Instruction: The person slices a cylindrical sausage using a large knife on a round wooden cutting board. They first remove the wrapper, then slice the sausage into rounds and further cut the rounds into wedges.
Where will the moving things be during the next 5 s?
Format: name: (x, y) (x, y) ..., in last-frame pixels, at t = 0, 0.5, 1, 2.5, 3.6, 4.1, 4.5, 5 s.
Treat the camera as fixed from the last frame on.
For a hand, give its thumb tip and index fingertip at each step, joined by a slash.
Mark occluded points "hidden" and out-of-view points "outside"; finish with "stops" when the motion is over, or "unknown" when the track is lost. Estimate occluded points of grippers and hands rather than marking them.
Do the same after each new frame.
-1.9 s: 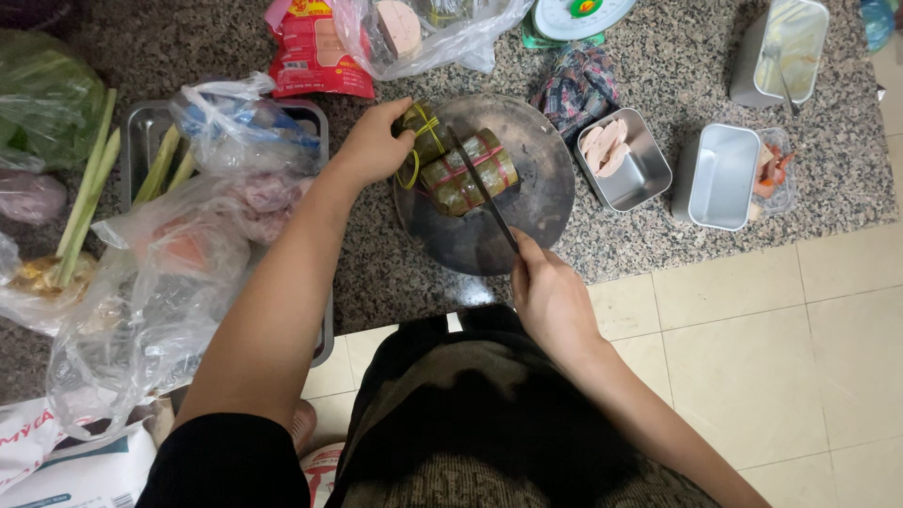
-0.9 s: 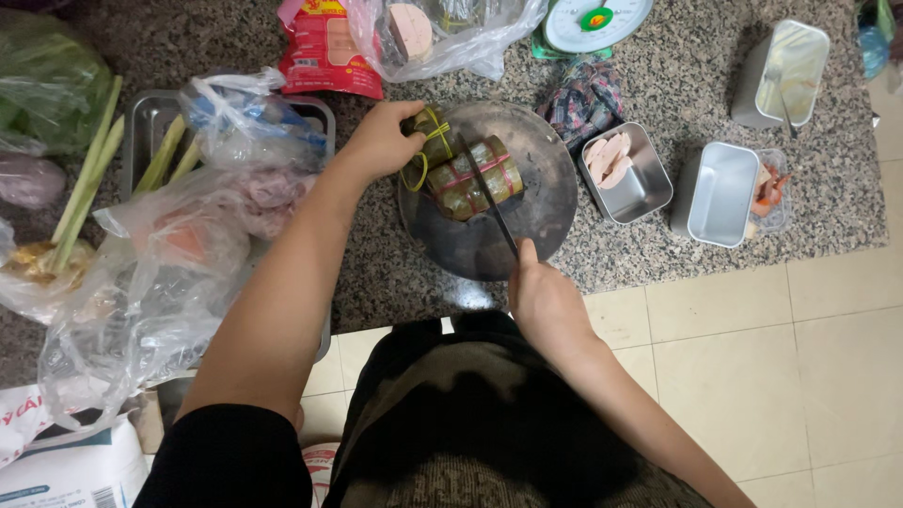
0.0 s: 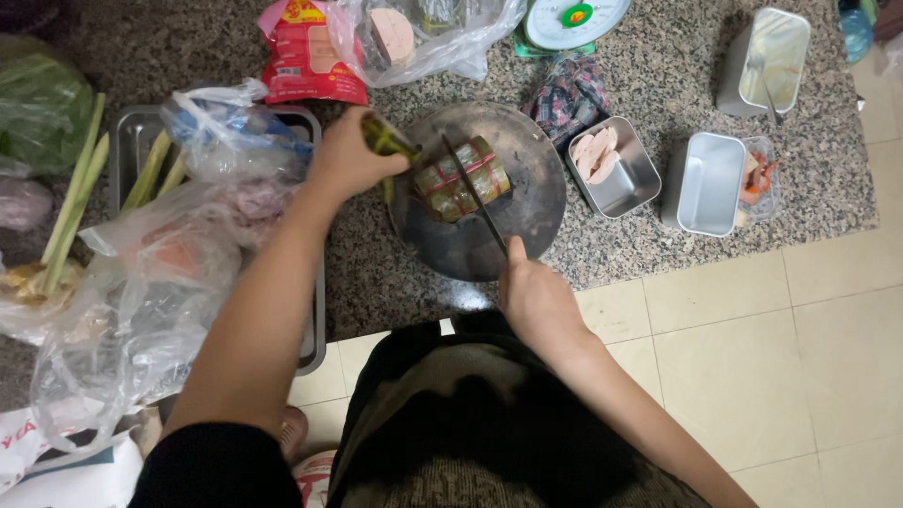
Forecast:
large knife with wooden handle: (480, 205) (482, 203) (486, 204) (465, 190) (496, 235) (540, 224) (557, 223) (525, 243)
leaf-wrapped sausage end with yellow string: (385, 140) (351, 173) stops
leaf-wrapped sausage roll with red string: (461, 178) (461, 178) (459, 178) (445, 185) (408, 165) (371, 138) (354, 135) (354, 135)
thick round of sausage: hidden hidden hidden hidden (482, 168) (482, 168) (479, 171) (456, 177)
left hand: (402, 164)/(371, 114) (431, 213)/(401, 140) (466, 221)/(430, 161) (451, 225)/(430, 176) (429, 199)/(388, 154) (389, 171)/(347, 106) (461, 170)/(485, 137) (439, 180)/(435, 186)
right hand: (511, 274)/(518, 242) (512, 265)/(515, 243) (518, 266)/(519, 244) (494, 246)/(498, 228) (530, 299)/(534, 283) (553, 290)/(562, 293) (567, 280)/(574, 284) (550, 284)/(549, 307)

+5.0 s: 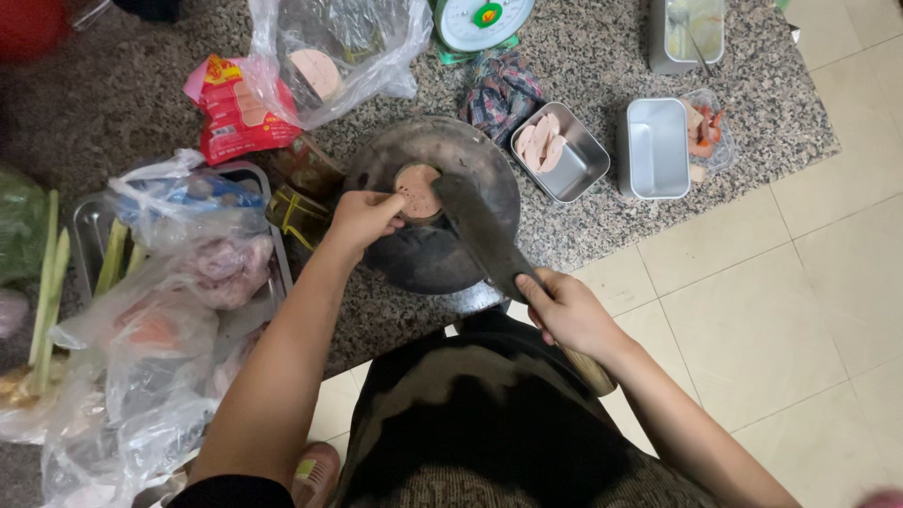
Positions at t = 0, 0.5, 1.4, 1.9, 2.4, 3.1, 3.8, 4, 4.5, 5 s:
large knife with wooden handle: (488, 244) (478, 245) (478, 248) (498, 256) (544, 203) (510, 188) (457, 203) stops
ring of banana leaf wrapper: (406, 216) (413, 212) (445, 188) (399, 187) (440, 97) (435, 80) stops
left hand: (400, 197)/(399, 203) (402, 192)/(388, 206) (415, 201)/(408, 207) (390, 187)/(373, 195) (419, 100)/(412, 134) (444, 207)/(405, 169) (439, 206)/(410, 159) (438, 206)/(408, 159) (431, 196)/(395, 164) (414, 187)/(398, 182)
right hand: (518, 280)/(523, 301) (502, 274)/(507, 294) (504, 277)/(513, 298) (537, 292)/(546, 315) (571, 250)/(577, 272) (526, 249)/(529, 250) (491, 255)/(492, 231) (494, 256)/(493, 230) (495, 256)/(499, 236) (496, 260)/(501, 237)

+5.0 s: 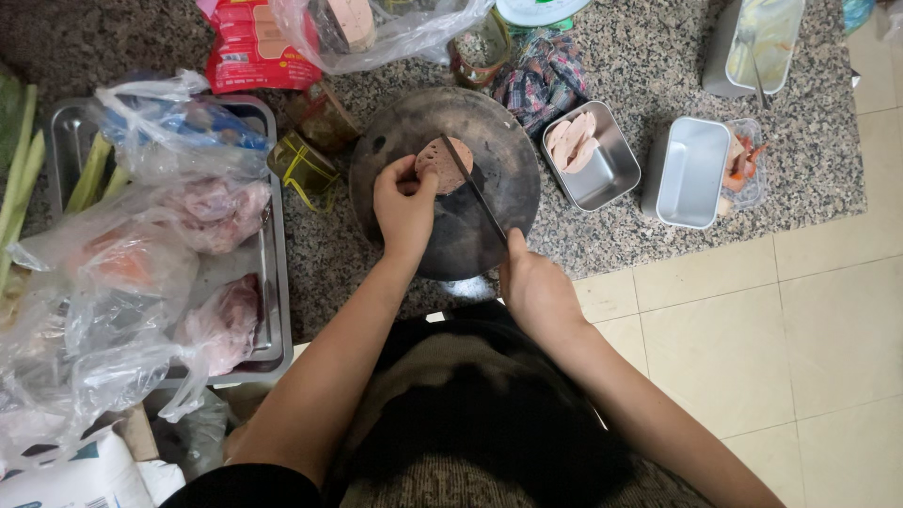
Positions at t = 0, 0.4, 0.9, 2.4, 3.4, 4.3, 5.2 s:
large knife with wooden handle: (480, 198) (477, 195) (475, 195) (471, 207) (470, 200) (462, 207) (447, 205)
thick round of sausage: (443, 165) (442, 165) (443, 168) (440, 171) (445, 170) (434, 170) (428, 177)
left hand: (431, 170)/(414, 161) (455, 191)/(426, 138) (458, 195)/(434, 141) (453, 205)/(471, 180) (465, 208)/(470, 176) (426, 171)/(412, 158) (423, 183)/(412, 170)
right hand: (507, 265)/(517, 241) (507, 264)/(516, 241) (512, 265)/(514, 242) (494, 257)/(503, 238) (504, 254)/(503, 237) (498, 275)/(500, 251) (494, 271)/(486, 238)

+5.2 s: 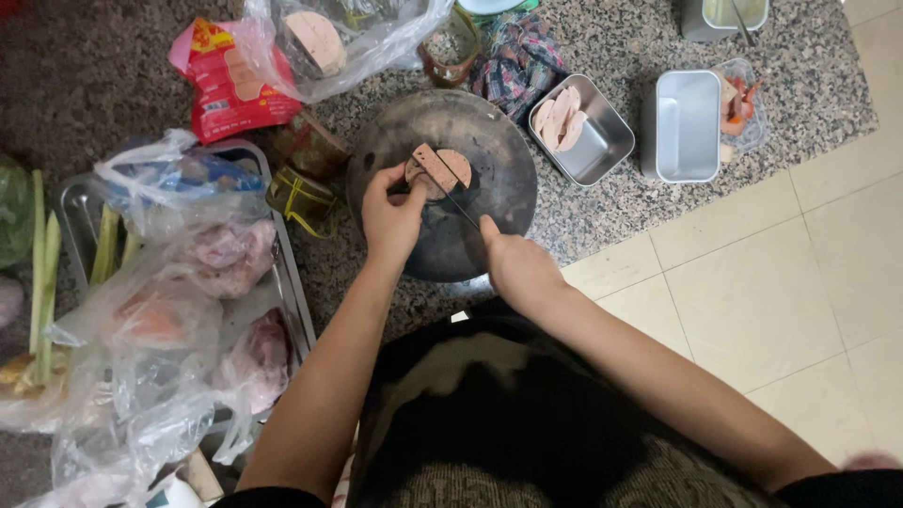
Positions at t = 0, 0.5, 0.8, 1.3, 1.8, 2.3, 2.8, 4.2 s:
large knife with wooden handle: (450, 196) (441, 186) (443, 190) (442, 188) (463, 194) (514, 180) (521, 153) (517, 179)
thick round of sausage: (429, 172) (430, 172) (431, 173) (436, 173) (430, 176) (408, 172) (367, 1) (390, 25)
left hand: (424, 179)/(412, 168) (437, 186)/(409, 162) (446, 204)/(439, 181) (438, 204)/(441, 178) (443, 205)/(384, 131) (436, 185)/(395, 139) (388, 34)/outside (452, 206)/(442, 182)
right hand: (505, 254)/(493, 223) (477, 233)/(480, 219) (474, 236)/(479, 218) (487, 240)/(481, 222) (497, 251)/(503, 239) (526, 234)/(535, 228) (529, 209)/(538, 202) (537, 235)/(543, 206)

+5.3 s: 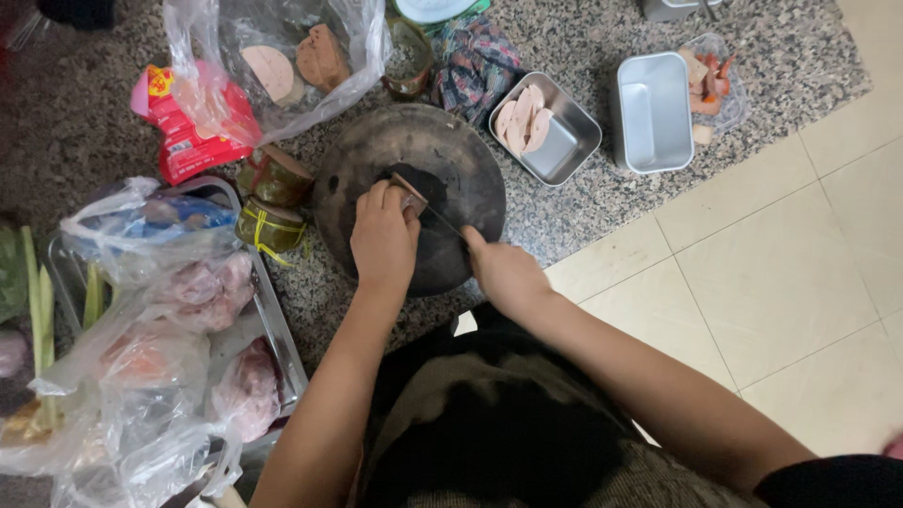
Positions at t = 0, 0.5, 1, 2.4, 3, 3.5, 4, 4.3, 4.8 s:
right hand: (474, 256)/(469, 230) (494, 280)/(488, 249) (470, 249)/(470, 225) (462, 249)/(459, 230) (476, 265)/(477, 243) (478, 249)/(474, 235) (465, 262)/(465, 239) (469, 249)/(468, 235) (471, 267)/(468, 243)

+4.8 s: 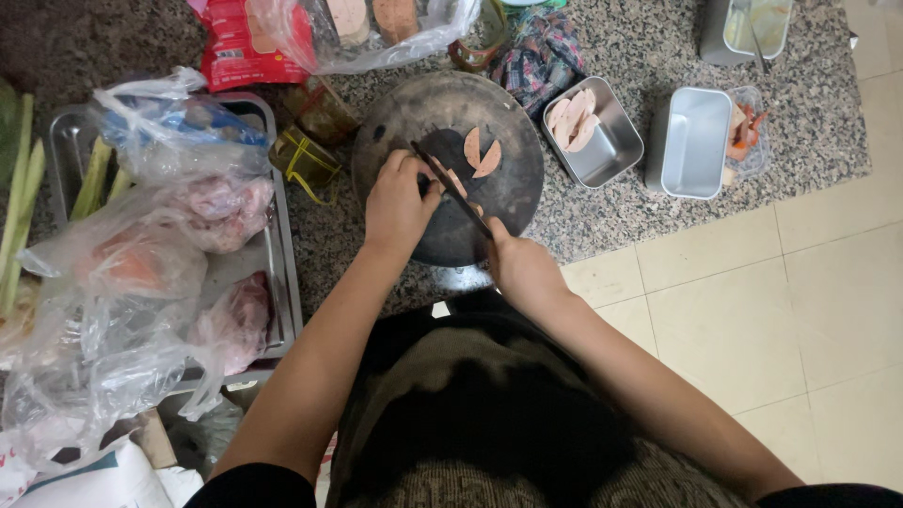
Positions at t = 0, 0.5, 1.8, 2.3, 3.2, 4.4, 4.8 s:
large knife with wooden handle: (456, 192) (459, 174) (453, 171) (497, 190) (513, 228) (504, 218) (485, 228)
small sausage portion in wedges: (437, 174) (440, 181) (471, 151) (467, 159) (483, 160) (458, 174) (451, 175)
left hand: (438, 187)/(425, 179) (440, 184)/(426, 173) (431, 187)/(421, 175) (487, 216)/(478, 180) (500, 193)/(502, 183) (475, 213)/(444, 131) (466, 197)/(451, 145)
right hand: (491, 246)/(492, 222) (490, 222)/(492, 209) (486, 224)/(492, 215) (503, 250)/(513, 214) (532, 283)/(542, 252) (523, 253)/(530, 249) (508, 253)/(518, 244)

